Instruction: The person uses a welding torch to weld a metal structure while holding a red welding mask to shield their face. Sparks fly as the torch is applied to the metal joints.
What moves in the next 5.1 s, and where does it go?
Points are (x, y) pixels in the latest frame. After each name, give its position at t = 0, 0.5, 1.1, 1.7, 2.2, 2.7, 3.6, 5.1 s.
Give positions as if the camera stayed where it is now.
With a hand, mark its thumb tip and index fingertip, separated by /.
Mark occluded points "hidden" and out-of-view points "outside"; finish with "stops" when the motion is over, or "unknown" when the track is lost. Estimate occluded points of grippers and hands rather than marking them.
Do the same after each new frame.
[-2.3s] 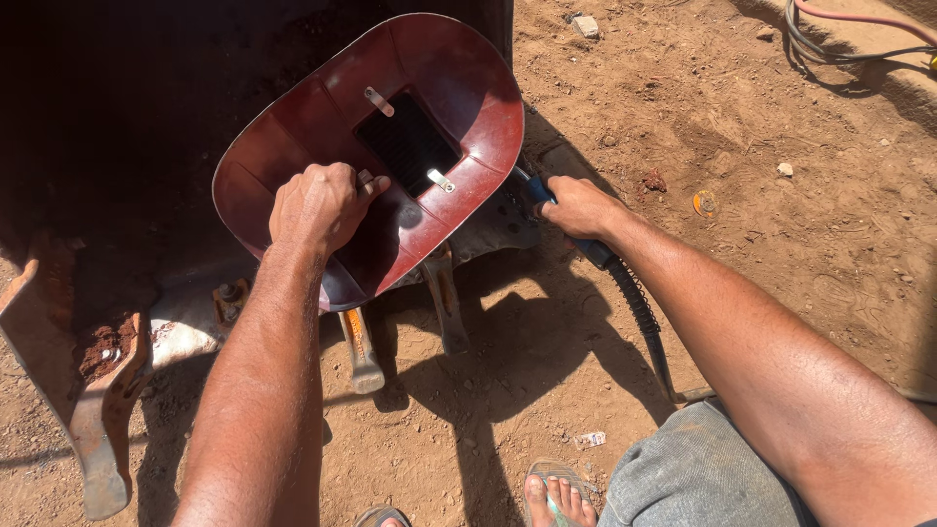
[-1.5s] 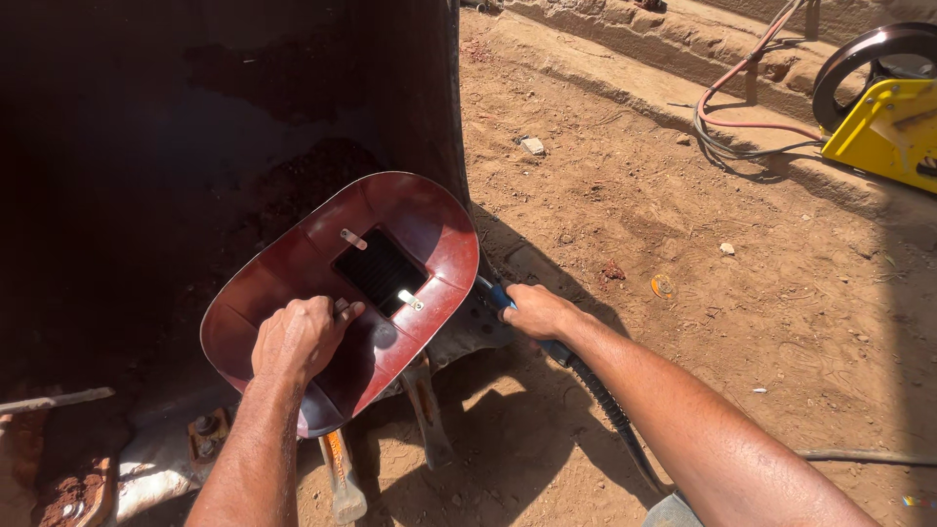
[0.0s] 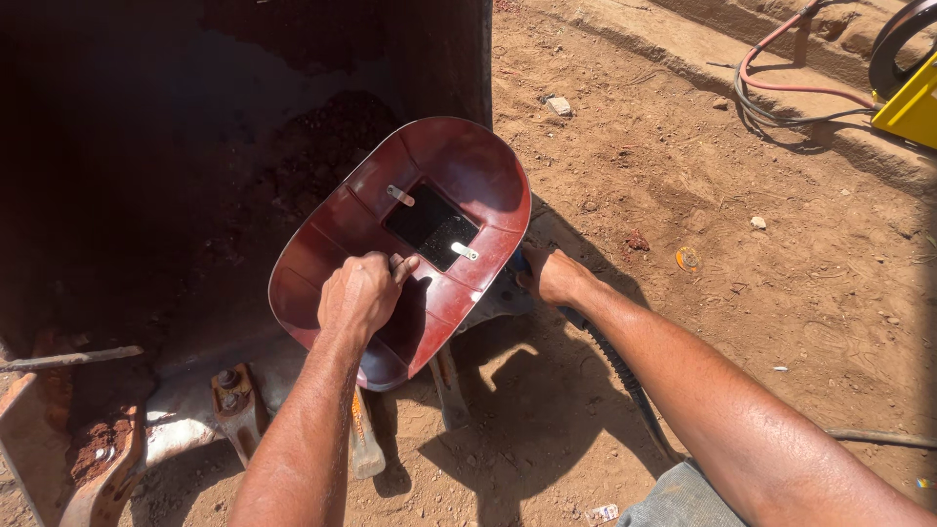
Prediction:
red welding mask: (403, 249) (400, 247) (304, 209) (370, 230) (438, 258) (449, 271) (363, 222) (448, 270)
blue welding torch with black hose: (536, 283) (540, 282) (547, 257) (545, 255) (583, 278) (597, 291) (553, 250) (595, 280)
left hand: (418, 257)/(387, 284) (415, 256)/(382, 285) (332, 227)/(322, 264) (387, 251)/(362, 286) (437, 275)/(417, 287) (449, 285)/(427, 301) (379, 240)/(353, 273) (449, 283)/(421, 303)
right hand: (520, 276)/(523, 262) (517, 273)/(519, 257) (529, 235)/(525, 236) (524, 231)/(520, 230) (507, 217)/(505, 234) (510, 216)/(508, 229) (532, 226)/(530, 227) (507, 212)/(504, 221)

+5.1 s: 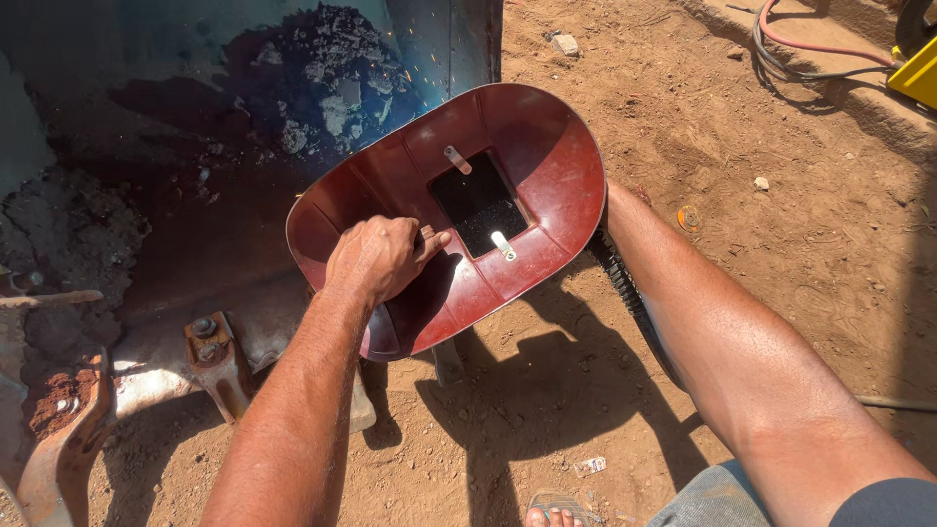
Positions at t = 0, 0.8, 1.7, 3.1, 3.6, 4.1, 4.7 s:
red welding mask: (448, 220) (446, 220) (443, 221) (334, 169) (388, 188) (442, 223) (432, 222)
blue welding torch with black hose: (599, 240) (598, 240) (596, 239) (570, 212) (570, 219) (600, 238) (591, 234)
left hand: (449, 234)/(417, 254) (446, 233)/(415, 257) (444, 236)/(410, 258) (355, 188)/(337, 220) (400, 215)/(366, 245) (442, 241)/(406, 255) (435, 239)/(398, 257)
right hand: (512, 162)/(508, 171) (512, 164)/(507, 167) (511, 171)/(505, 166) (548, 191)/(540, 181) (537, 189)/(530, 179) (536, 177)/(529, 167) (521, 174)/(516, 165)

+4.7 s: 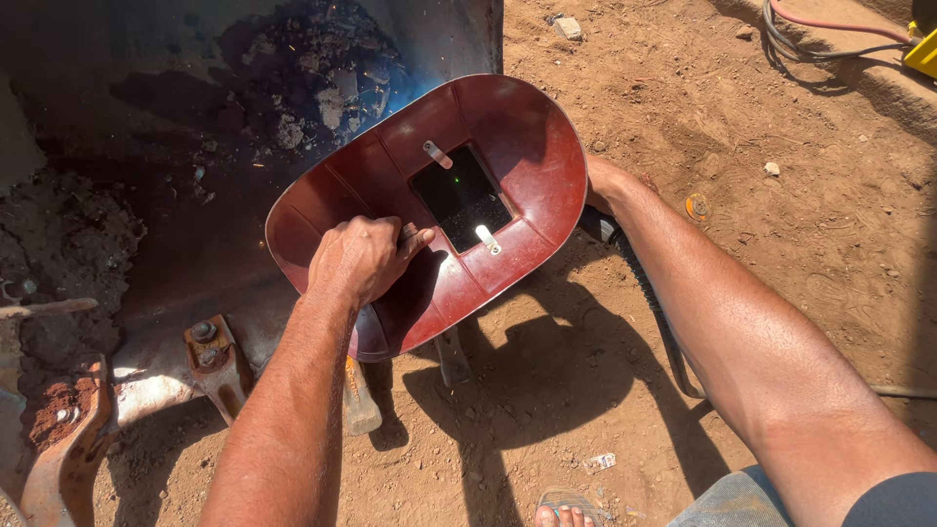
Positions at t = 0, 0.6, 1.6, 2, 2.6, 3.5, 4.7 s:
red welding mask: (429, 215) (429, 216) (301, 154) (313, 157) (415, 197) (423, 206) (305, 158)
blue welding torch with black hose: (593, 221) (593, 223) (570, 202) (567, 204) (585, 217) (587, 225) (562, 206)
left hand: (432, 233)/(396, 252) (431, 233)/(395, 251) (331, 171)/(321, 206) (339, 176)/(326, 210) (422, 221)/(386, 241) (429, 227)/(393, 251) (332, 174)/(319, 217)
right hand: (520, 163)/(514, 153) (534, 171)/(527, 162) (543, 177)/(531, 172) (542, 177)/(531, 173) (533, 170)/(534, 178) (531, 164)/(524, 168) (530, 181)/(519, 180)

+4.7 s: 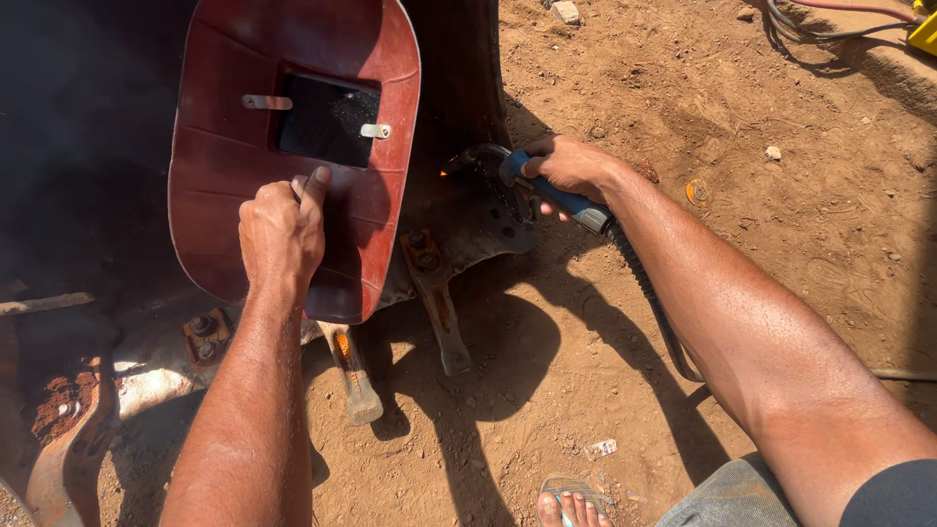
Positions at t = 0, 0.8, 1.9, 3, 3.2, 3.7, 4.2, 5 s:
red welding mask: (296, 151) (418, 205) (411, 203) (241, 150) (270, 153) (388, 193) (402, 207) (402, 207)
blue welding torch with black hose: (559, 195) (584, 217) (579, 216) (551, 199) (550, 199) (567, 212) (573, 218) (571, 221)
left hand: (323, 167)/(312, 211) (420, 224)/(385, 246) (415, 223)/(380, 246) (279, 167)/(280, 222) (301, 172)/(298, 219) (396, 216)/(362, 234) (407, 227)/(374, 250) (408, 226)/(372, 249)

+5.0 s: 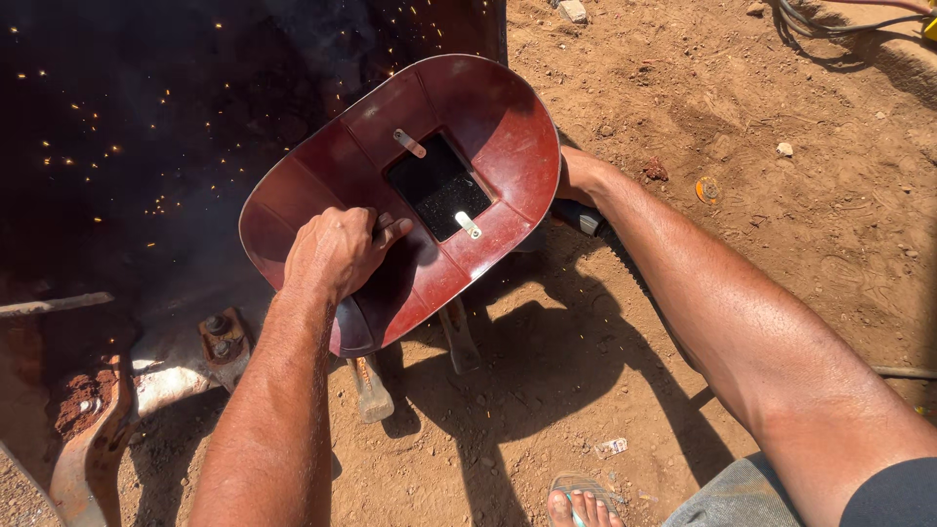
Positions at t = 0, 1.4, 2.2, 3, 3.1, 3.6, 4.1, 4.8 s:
red welding mask: (404, 202) (341, 168) (397, 201) (397, 201) (396, 201) (260, 150) (290, 158) (430, 196)
blue welding torch with black hose: (575, 215) (550, 197) (569, 213) (568, 215) (566, 214) (581, 178) (579, 185) (601, 209)
left hand: (410, 222)/(374, 245) (356, 194)/(326, 233) (401, 221)/(367, 245) (403, 221)/(365, 244) (401, 221)/(364, 244) (294, 165)/(289, 205) (314, 168)/(304, 200) (432, 214)/(405, 238)
right hand: (514, 167)/(507, 170) (514, 172)/(505, 175) (507, 173)/(504, 172) (506, 177)/(504, 180) (508, 176)/(507, 185) (553, 156)/(542, 147) (556, 165)/(548, 154) (531, 152)/(526, 157)

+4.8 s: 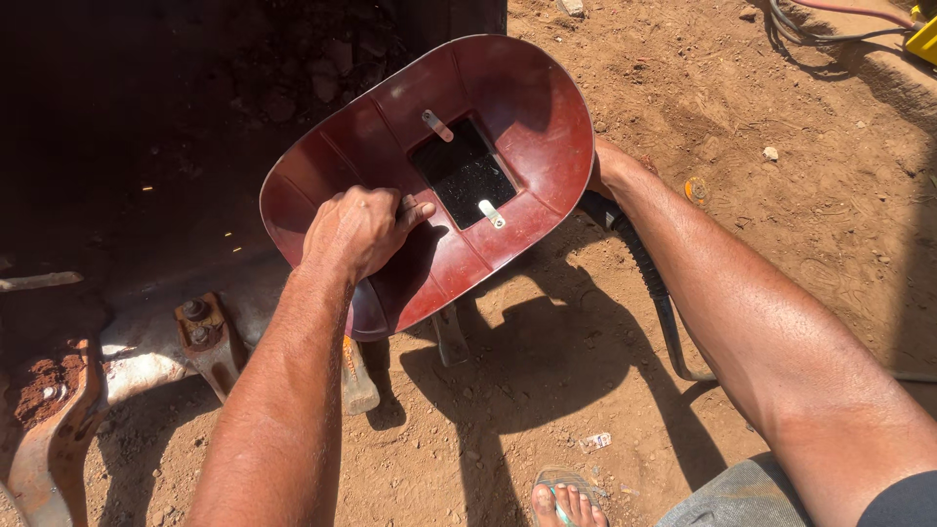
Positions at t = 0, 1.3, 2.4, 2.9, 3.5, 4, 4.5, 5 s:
red welding mask: (430, 184) (389, 158) (427, 183) (429, 193) (430, 192) (425, 190) (293, 148) (268, 143)
blue welding torch with black hose: (597, 208) (578, 188) (592, 209) (595, 212) (598, 213) (597, 212) (581, 187) (574, 190)
left hand: (432, 203)/(402, 226) (403, 182)/(369, 208) (432, 208)/(396, 233) (434, 213)/(399, 235) (435, 215)/(399, 237) (431, 211)/(394, 231) (319, 162)/(299, 196) (302, 152)/(292, 198)
right hand: (531, 147)/(525, 153) (547, 158)/(537, 149) (539, 148)/(536, 162) (524, 140)/(515, 147) (526, 139)/(515, 142) (532, 143)/(522, 140) (554, 157)/(549, 155) (544, 163)/(534, 156)

